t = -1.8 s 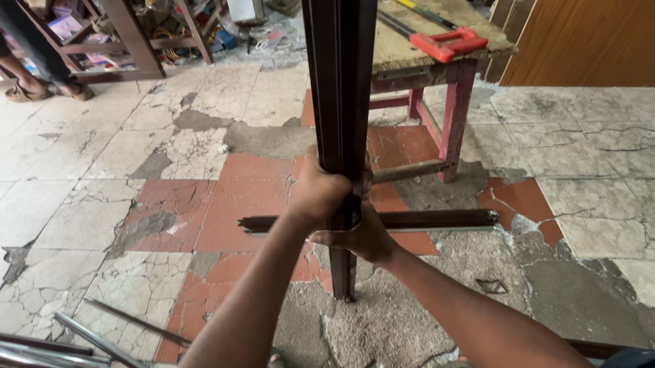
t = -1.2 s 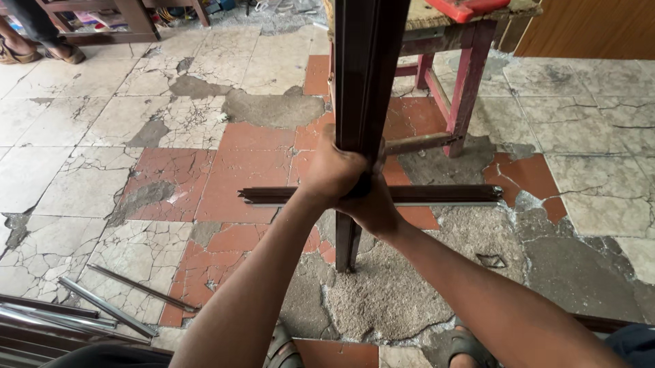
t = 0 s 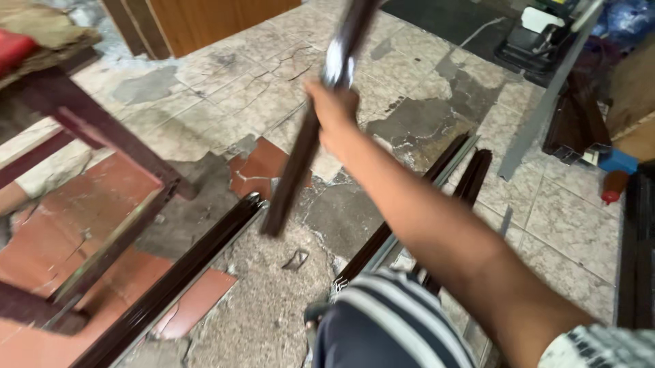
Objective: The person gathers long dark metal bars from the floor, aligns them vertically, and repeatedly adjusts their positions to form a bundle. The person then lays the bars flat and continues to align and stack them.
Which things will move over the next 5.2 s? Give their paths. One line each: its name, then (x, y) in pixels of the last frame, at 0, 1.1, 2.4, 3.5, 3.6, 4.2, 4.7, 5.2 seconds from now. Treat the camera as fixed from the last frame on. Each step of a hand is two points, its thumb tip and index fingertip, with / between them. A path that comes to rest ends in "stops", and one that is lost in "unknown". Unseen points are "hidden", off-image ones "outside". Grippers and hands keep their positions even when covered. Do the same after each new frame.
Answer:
bundle of dark brown metal bars: (325, 97) (390, 179) (383, 185) (359, 214) stops
bundle of dark brown metal bars: (148, 302) (148, 302) (148, 302) (161, 315) (162, 319) (162, 320) outside outside
left hand: (307, 323)/(307, 307) (352, 315)/(354, 304) (175, 327)/(171, 314) (144, 350)/(115, 328) (144, 348)/(118, 329) (146, 354)/(122, 335) outside unknown
right hand: (304, 77)/(311, 83) (374, 184)/(388, 197) (376, 202)/(384, 211) unknown

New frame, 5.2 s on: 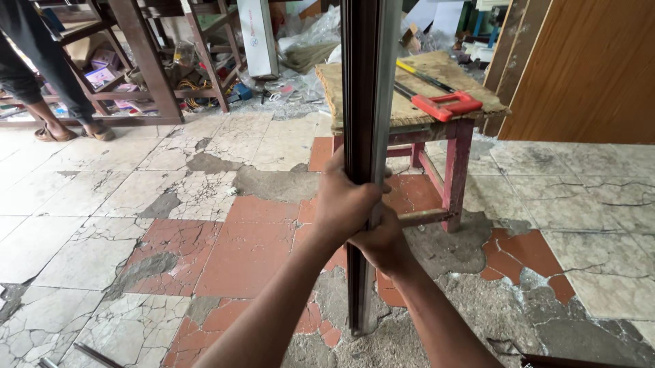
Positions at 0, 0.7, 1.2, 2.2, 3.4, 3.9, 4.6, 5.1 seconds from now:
bundle of dark brown metal bars: (365, 153) (381, 165) (392, 172) (392, 176) (379, 167) (367, 168) (360, 172) (364, 178)
left hand: (377, 184)/(375, 154) (343, 180)/(353, 164) (346, 189)/(350, 171) (351, 192)/(352, 189) (347, 198)/(344, 186) (354, 194)/(348, 183) (341, 188)/(334, 173) (346, 193)/(348, 174)
right hand: (339, 229)/(342, 217) (357, 215)/(356, 195) (367, 215)/(371, 202) (357, 221)/(363, 212) (371, 213)/(372, 203) (362, 216)/(360, 206) stops

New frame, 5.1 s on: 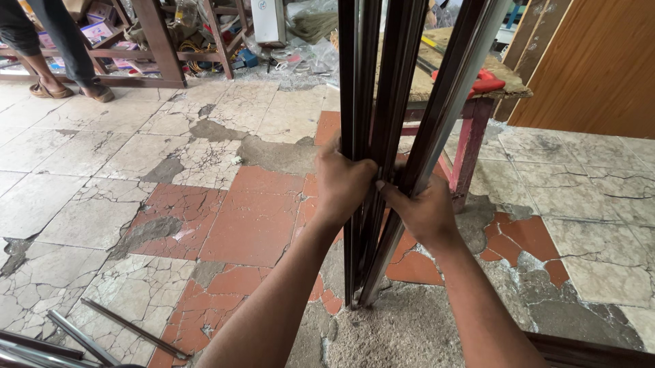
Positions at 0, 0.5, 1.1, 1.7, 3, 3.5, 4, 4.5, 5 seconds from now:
bundle of dark brown metal bars: (384, 148) (379, 146) (381, 147) (392, 151) (386, 136) (386, 138) (371, 137) (368, 138) (405, 146)
left hand: (366, 162)/(370, 142) (362, 159)/(372, 148) (362, 159)/(372, 142) (360, 154)/(369, 132) (373, 152)/(375, 142) (375, 153)/(382, 135) (375, 151)/(375, 142) (377, 154)/(376, 144) (415, 166)/(400, 142)
right hand: (380, 184)/(378, 172) (379, 188)/(381, 172) (381, 186)/(381, 171) (391, 184)/(389, 173) (397, 179)/(394, 172) (398, 177)/(398, 170) (405, 171)/(397, 165) (412, 172)/(403, 153) (358, 207)/(374, 165)

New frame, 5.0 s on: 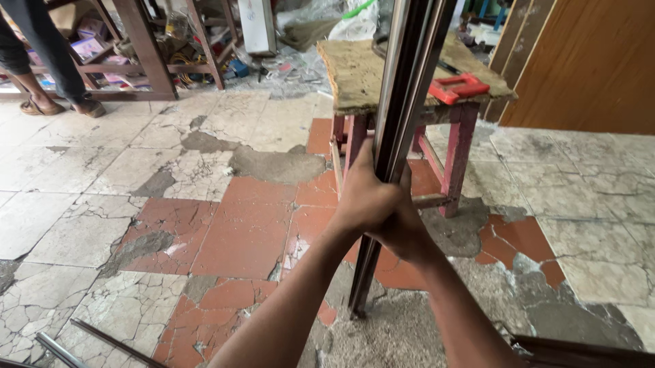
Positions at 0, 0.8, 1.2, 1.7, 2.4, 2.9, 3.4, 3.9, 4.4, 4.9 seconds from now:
bundle of dark brown metal bars: (393, 153) (398, 150) (386, 186) (287, 263) (286, 264) (281, 268) (280, 271) (285, 272) stops
left hand: (404, 174)/(388, 151) (410, 184)/(408, 168) (394, 204)/(385, 180) (324, 263)/(327, 255) (339, 270)/(336, 257) (346, 261)/(345, 257) (347, 268)/(348, 254) (353, 273)/(361, 249) (346, 271)/(347, 265) (343, 260)/(347, 256)
right hand: (351, 216)/(364, 173) (350, 203)/(359, 184) (350, 252)/(348, 216) (399, 245)/(391, 234) (383, 254)/(384, 246) (381, 255)/(381, 258) (378, 261)/(380, 261) (384, 255)/(384, 256) (384, 252)/(387, 249) (383, 257)/(384, 249)

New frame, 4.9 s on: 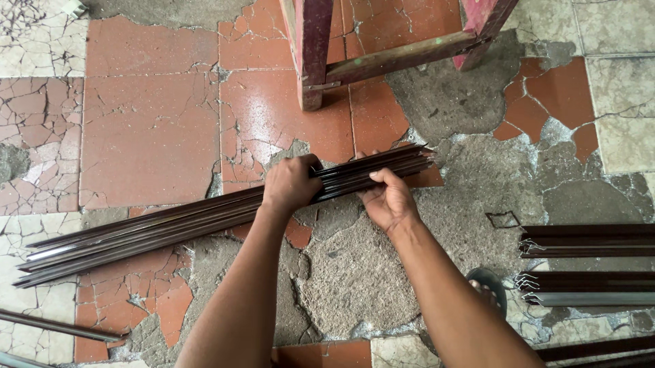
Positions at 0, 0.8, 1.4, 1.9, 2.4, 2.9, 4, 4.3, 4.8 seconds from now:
bundle of dark brown metal bars: (227, 213) (225, 218) (225, 225) (218, 222) (214, 218) (216, 220) (211, 246) stops
single thin dark metal strip: hidden hidden hidden hidden hidden hidden (227, 215) (222, 221) (220, 260)
left hand: (311, 180)/(317, 169) (323, 199)/(324, 178) (316, 188)/(317, 183) (317, 187)/(314, 175) (310, 206)/(311, 166) (294, 197)/(286, 176) (290, 183)/(292, 186) (284, 186)/(287, 186) (267, 227)/(265, 216)
right hand: (371, 173)/(372, 154) (368, 173)/(369, 165) (374, 181)/(372, 169) (365, 175)/(366, 170) (365, 184)/(364, 183) (365, 193)/(362, 198) (374, 167)/(381, 156) (375, 171)/(380, 162) (473, 185)/(441, 173)

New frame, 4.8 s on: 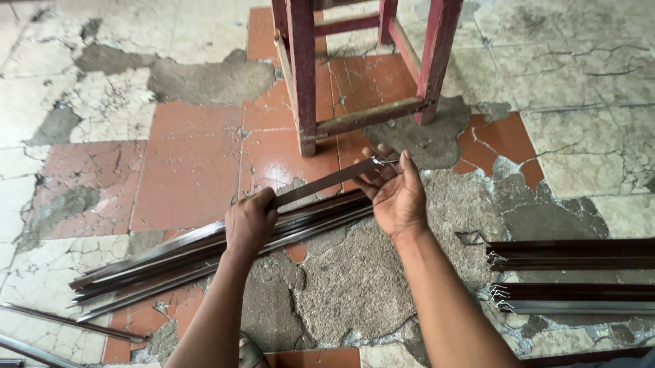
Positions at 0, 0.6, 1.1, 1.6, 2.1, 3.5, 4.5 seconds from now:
single thin dark metal strip: (241, 217) (228, 231) (217, 231) (225, 233) (217, 223) (233, 218) (234, 211)
left hand: (273, 209)/(271, 202) (300, 195)/(298, 194) (291, 191)/(284, 191) (298, 194)/(291, 194) (283, 180)/(285, 179) (346, 166)/(348, 160) (334, 156)/(341, 144)
right hand: (397, 156)/(380, 153) (397, 157)/(374, 155) (380, 144)/(361, 147) (357, 157)/(360, 138) (386, 150)/(368, 135) (401, 158)/(386, 139) (376, 154)/(384, 151)

